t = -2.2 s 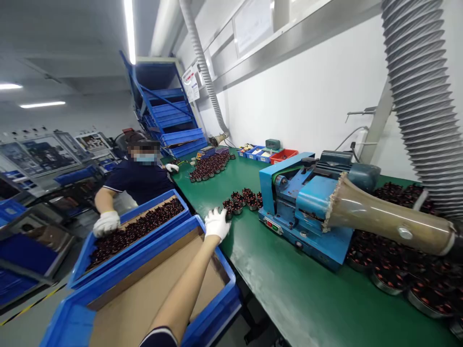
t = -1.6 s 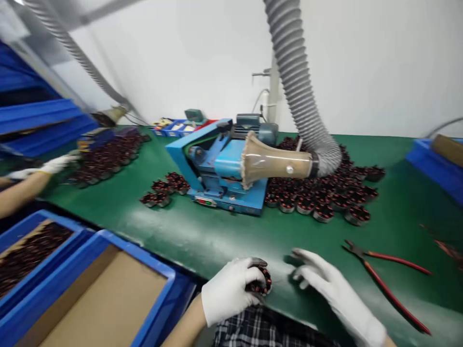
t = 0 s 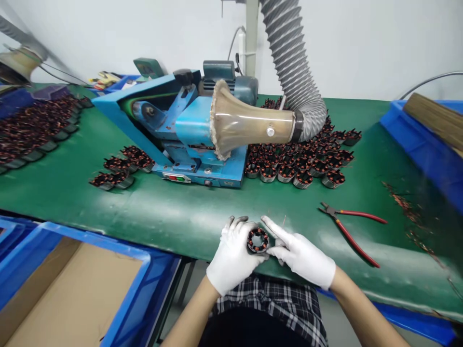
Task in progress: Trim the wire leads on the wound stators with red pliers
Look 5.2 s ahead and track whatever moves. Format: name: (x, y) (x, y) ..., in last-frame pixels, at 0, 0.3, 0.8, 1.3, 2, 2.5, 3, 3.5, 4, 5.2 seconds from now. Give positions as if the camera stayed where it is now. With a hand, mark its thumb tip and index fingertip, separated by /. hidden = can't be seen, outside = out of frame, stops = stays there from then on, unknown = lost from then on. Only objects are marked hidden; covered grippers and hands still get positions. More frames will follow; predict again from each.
red-handled cutting pliers: (347, 226) (347, 226) (347, 226) (347, 226) (347, 226) (347, 226) (347, 226) (347, 226) (347, 226) (337, 253)
copper-wound stator: (258, 241) (266, 241) (265, 240) (266, 239) (260, 242) (262, 241) (274, 253) (263, 234) (266, 229) (275, 239)
left hand: (266, 256)/(260, 224) (267, 247)/(276, 223) (270, 244)/(274, 244) (269, 244)/(272, 244) (265, 250)/(269, 225) (270, 261)/(274, 244) (271, 266)/(280, 244) (267, 246)/(267, 218) (262, 239)/(274, 225) (277, 238)/(277, 241)
right hand: (273, 248)/(263, 218) (274, 243)/(265, 235) (279, 237)/(282, 249) (282, 243)/(278, 245) (278, 241)/(273, 240) (289, 241)/(282, 250) (295, 248)/(290, 258) (280, 230)/(275, 238) (280, 223)/(278, 236) (325, 258)/(321, 249)

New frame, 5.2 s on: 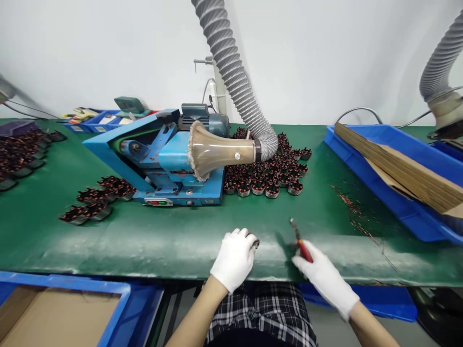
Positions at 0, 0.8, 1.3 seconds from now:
red-handled cutting pliers: (303, 248) (278, 276) (266, 261)
copper-wound stator: (252, 245) (251, 245) (227, 231)
left hand: (254, 243)/(255, 246) (254, 247)/(257, 249) (231, 228)/(232, 220)
right hand: (295, 254)/(293, 248) (266, 271)/(268, 280) (262, 255)/(254, 251)

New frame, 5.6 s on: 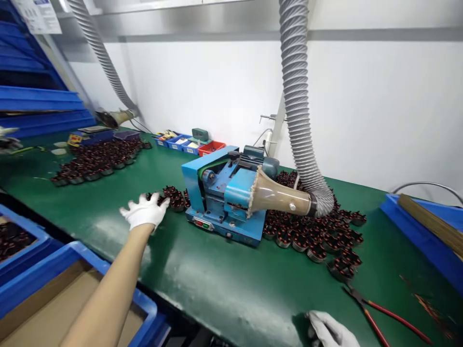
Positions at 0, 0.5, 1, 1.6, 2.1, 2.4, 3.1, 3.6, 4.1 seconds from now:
copper-wound stator: hidden (169, 218) (223, 256) (293, 312) (301, 316) (298, 314) (294, 310) (301, 314) (304, 314)
copper-wound stator: hidden (148, 219) (170, 231) stops
left hand: (171, 200)/(162, 196) (167, 224)/(167, 219) (221, 265)/(226, 258) (289, 326)/(291, 282) (305, 337)/(298, 299) (300, 324)/(302, 293) (299, 332)/(300, 296) (308, 328)/(315, 290) (304, 322)/(312, 307)

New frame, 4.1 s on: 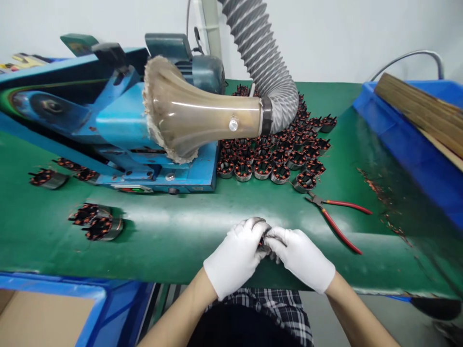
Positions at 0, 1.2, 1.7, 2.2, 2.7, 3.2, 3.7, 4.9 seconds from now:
copper-wound stator: (263, 241) (260, 233) (261, 238) (256, 248) (269, 265) (268, 266) (263, 254) (262, 248)
left hand: (263, 248)/(271, 232) (265, 243)/(269, 245) (263, 245)/(268, 239) (258, 260)/(256, 224) (259, 273)/(278, 246) (269, 274)/(276, 242) (266, 275)/(279, 259) (268, 246)/(269, 250)
right hand: (267, 240)/(270, 251) (317, 232)/(318, 226) (276, 243)/(269, 244) (288, 244)/(269, 239) (289, 250)/(294, 266) (287, 253)/(296, 266) (286, 245)/(281, 251) (326, 227)/(333, 222)

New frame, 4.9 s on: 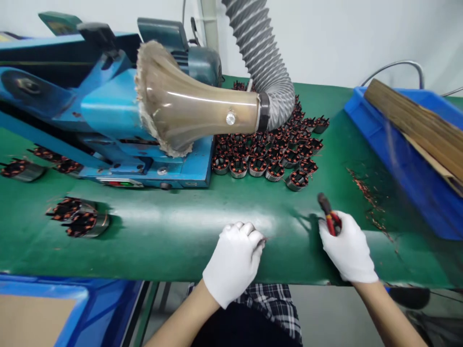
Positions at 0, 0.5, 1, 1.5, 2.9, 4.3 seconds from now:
red-handled cutting pliers: (331, 219) (288, 276) (288, 277) (334, 229) (319, 214) (319, 214)
copper-wound stator: (255, 244) (257, 245) (256, 246) (219, 232) (257, 180) (257, 180)
copper-wound stator: (87, 225) (87, 225) (87, 225) (87, 225) (204, 224) (255, 239)
left hand: (261, 242)/(262, 246) (259, 244)/(262, 247) (256, 245)/(259, 250) (210, 246)/(214, 229) (198, 245)/(202, 229) (274, 281)/(259, 206)
right hand: (316, 224)/(323, 219) (278, 281)/(279, 286) (276, 274)/(277, 282) (344, 213)/(333, 208) unknown

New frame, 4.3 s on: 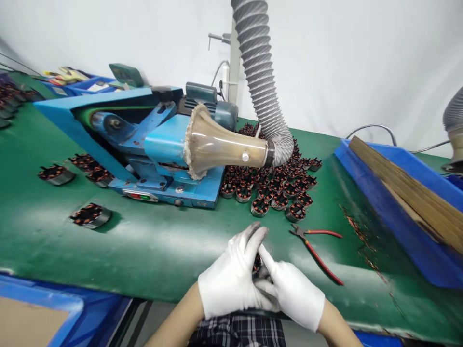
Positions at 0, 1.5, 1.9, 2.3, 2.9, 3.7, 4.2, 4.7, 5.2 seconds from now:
copper-wound stator: (256, 263) (260, 258) (259, 255) (260, 255) (259, 254) (260, 256) (259, 256) (262, 257) (254, 260)
left hand: (273, 308)/(263, 230) (261, 272)/(266, 261) (261, 269)/(264, 269) (262, 266)/(265, 266) (262, 266)/(266, 266) (261, 264)/(264, 265) (262, 265)/(265, 265) (260, 265)/(265, 262) (254, 281)/(256, 242)
right hand: (263, 284)/(256, 243) (266, 265)/(264, 277) (276, 257)/(278, 274) (275, 268)/(270, 264) (298, 266)/(297, 258) (280, 265)/(269, 257) (303, 267)/(299, 260) (274, 266)/(267, 259) (270, 263)/(261, 256)

